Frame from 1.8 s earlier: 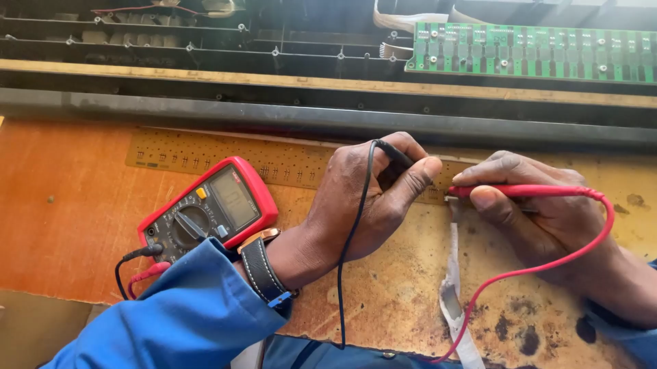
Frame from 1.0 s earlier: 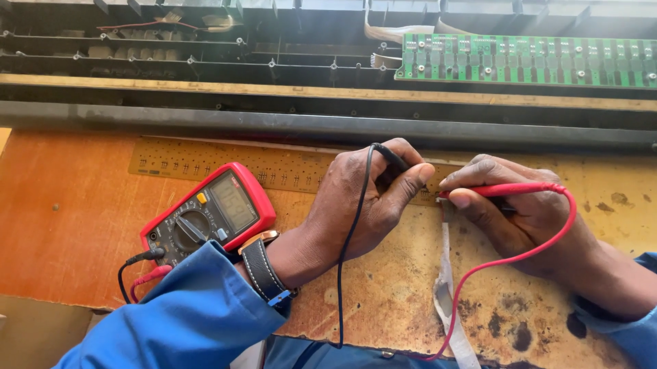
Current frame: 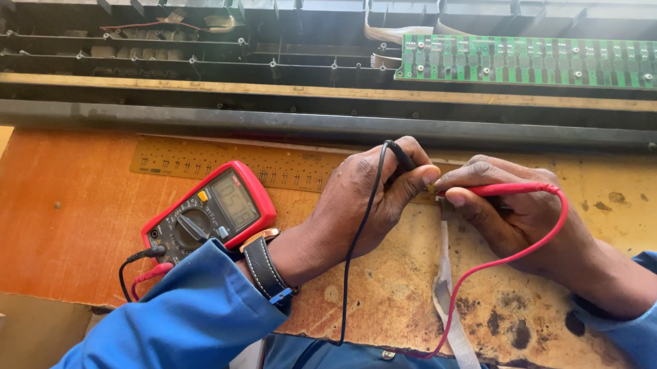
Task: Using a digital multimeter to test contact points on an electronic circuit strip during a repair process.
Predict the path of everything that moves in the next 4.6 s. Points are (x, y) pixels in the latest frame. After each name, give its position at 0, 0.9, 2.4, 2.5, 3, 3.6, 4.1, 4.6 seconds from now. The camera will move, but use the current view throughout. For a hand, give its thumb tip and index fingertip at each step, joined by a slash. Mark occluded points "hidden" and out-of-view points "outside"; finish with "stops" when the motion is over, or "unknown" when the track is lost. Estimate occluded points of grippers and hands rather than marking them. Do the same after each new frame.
left hand: (434, 171)/(422, 181) (425, 165)/(415, 172) stops

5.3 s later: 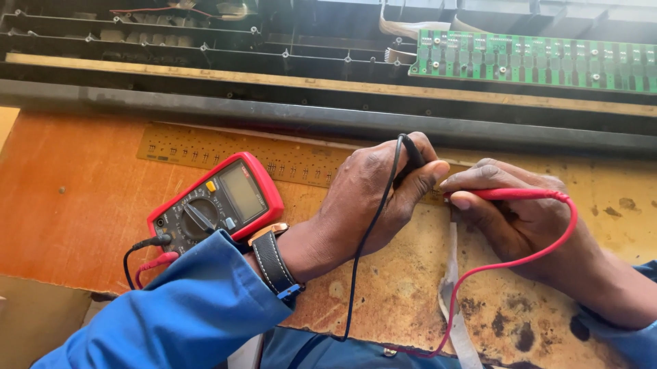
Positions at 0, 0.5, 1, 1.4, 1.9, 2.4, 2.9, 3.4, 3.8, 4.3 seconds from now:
red digital multimeter: (216, 206) (216, 206) (216, 206) (216, 206) (205, 220) (220, 212) (212, 217) stops
black test probe: (413, 152) (413, 152) (406, 161) (117, 169) (104, 231) (135, 236) (252, 209) (420, 135) (422, 136) (427, 142)
red test probe: (505, 194) (509, 189) (519, 188) (385, 239) (280, 219) (304, 207) (484, 159) (541, 193) (513, 208) (511, 211)
left hand: (442, 167)/(425, 178) (442, 165)/(424, 178) (440, 171)/(433, 178) (142, 154)/(204, 141) (92, 234)/(142, 200) (143, 234)/(161, 194) (264, 218)/(295, 184) (454, 135)/(435, 154) (449, 141)/(428, 158) (450, 147)/(424, 166)
right hand: (459, 200)/(444, 190) (462, 196)/(445, 187) (474, 187)/(456, 174) (352, 257)/(330, 228) (255, 255)/(239, 207) (276, 237)/(263, 196) (450, 163)/(423, 135) (508, 185)/(473, 155) (479, 204)/(459, 191) (476, 207)/(456, 193)

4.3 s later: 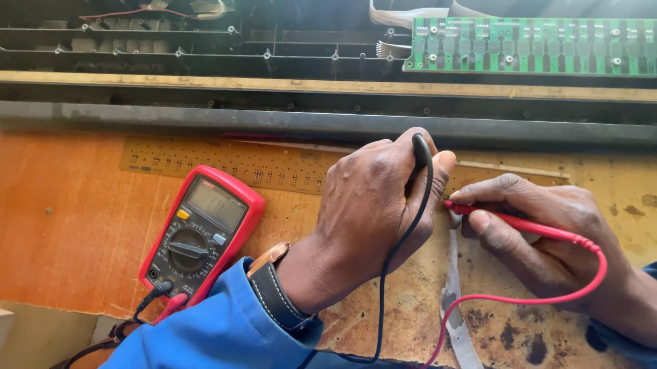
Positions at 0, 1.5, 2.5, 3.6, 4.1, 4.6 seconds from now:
right hand: (478, 218)/(457, 202) (468, 219)/(448, 206) (469, 215)/(453, 207) stops

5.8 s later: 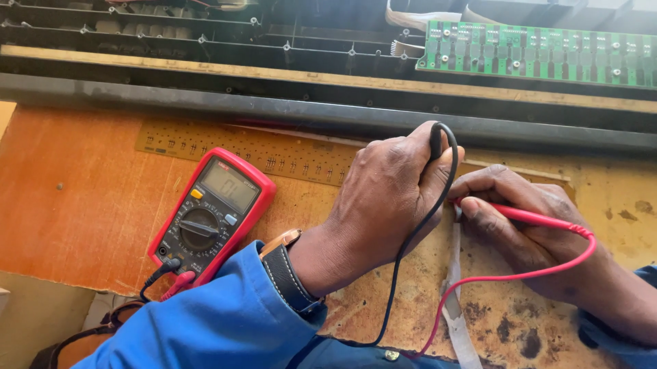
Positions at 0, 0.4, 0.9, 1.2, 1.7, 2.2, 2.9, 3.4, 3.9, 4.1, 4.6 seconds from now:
red digital multimeter: (211, 215) (211, 215) (211, 215) (211, 215) (211, 215) (211, 215) (215, 223) (224, 223) stops
black test probe: (435, 141) (434, 140) (431, 138) (432, 140) (425, 139) (434, 148) (127, 222) (132, 219) (388, 251) (417, 181) (409, 157)
red test probe: (518, 214) (520, 211) (518, 217) (518, 216) (512, 214) (519, 209) (282, 255) (288, 229) (472, 179) (526, 181) (550, 182)
left hand: (453, 148)/(440, 164) (452, 147)/(435, 164) (453, 147)/(431, 164) (450, 147)/(433, 167) (447, 151)/(430, 167) (453, 159)/(433, 175) (162, 208)/(157, 193) (177, 205)/(158, 197) (428, 255)/(437, 219) (455, 175)/(447, 149) (450, 146)/(435, 181)
right hand: (468, 204)/(449, 197) (471, 201)/(449, 196) (465, 208)/(451, 200) (465, 207)/(447, 202) (460, 205)/(444, 198) (465, 203)/(456, 191) (262, 282)/(229, 241) (268, 258)/(239, 212) (450, 191)/(422, 134) (504, 194)/(485, 131) (505, 175)/(477, 167)

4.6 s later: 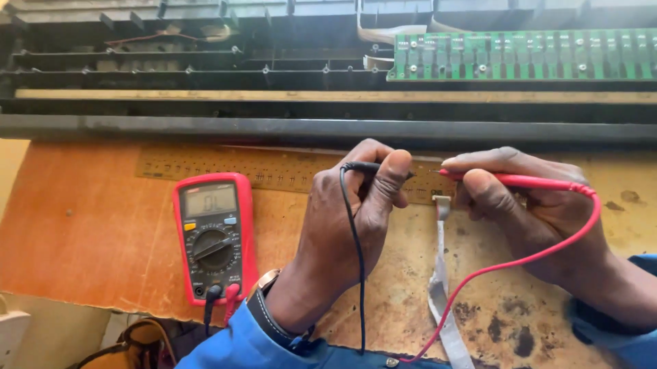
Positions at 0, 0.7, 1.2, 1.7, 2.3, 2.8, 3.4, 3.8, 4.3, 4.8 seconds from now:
black test probe: (372, 167) (379, 170) (380, 171) (382, 172) (379, 171) (381, 171) stops
red test probe: (515, 180) (501, 190) (499, 189) (500, 190) (492, 194) stops
left hand: (404, 155)/(402, 187) (410, 159)/(402, 185) (411, 163)/(403, 184) (412, 165)/(404, 185) (408, 163)/(400, 183) (410, 165)/(397, 186) (413, 168)/(402, 181) stops
right hand: (472, 177)/(449, 170) (457, 192)/(446, 185) (458, 190)/(446, 185) (460, 192)/(445, 186) (453, 199)/(438, 189) (447, 202)/(435, 191) (443, 205)/(436, 190) (444, 205)/(437, 192) (442, 203)/(434, 192) (439, 204)/(434, 195)

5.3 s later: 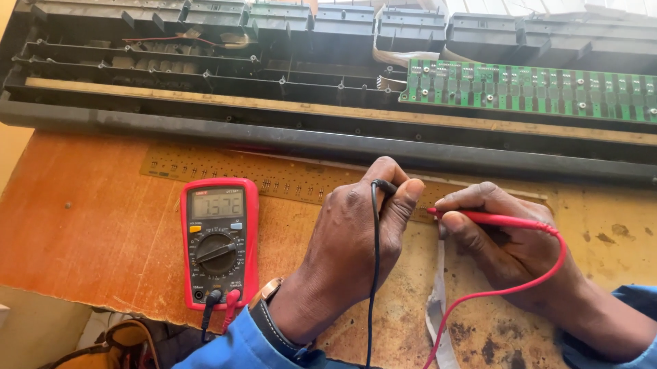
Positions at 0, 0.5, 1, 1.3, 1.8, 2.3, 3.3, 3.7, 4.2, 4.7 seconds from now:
black test probe: (387, 188) (388, 188) (391, 190) (390, 190) (394, 191) (395, 191) (391, 190) (392, 191) (391, 191) (368, 178)
left hand: (418, 183)/(402, 202) (417, 185)/(401, 204) (420, 189)/(406, 202) (418, 189)/(404, 201) (420, 190)/(406, 203) (422, 190)/(407, 203) (418, 190)/(405, 202) (419, 190)/(405, 200) (418, 191)/(404, 201) (395, 170)/(391, 184)

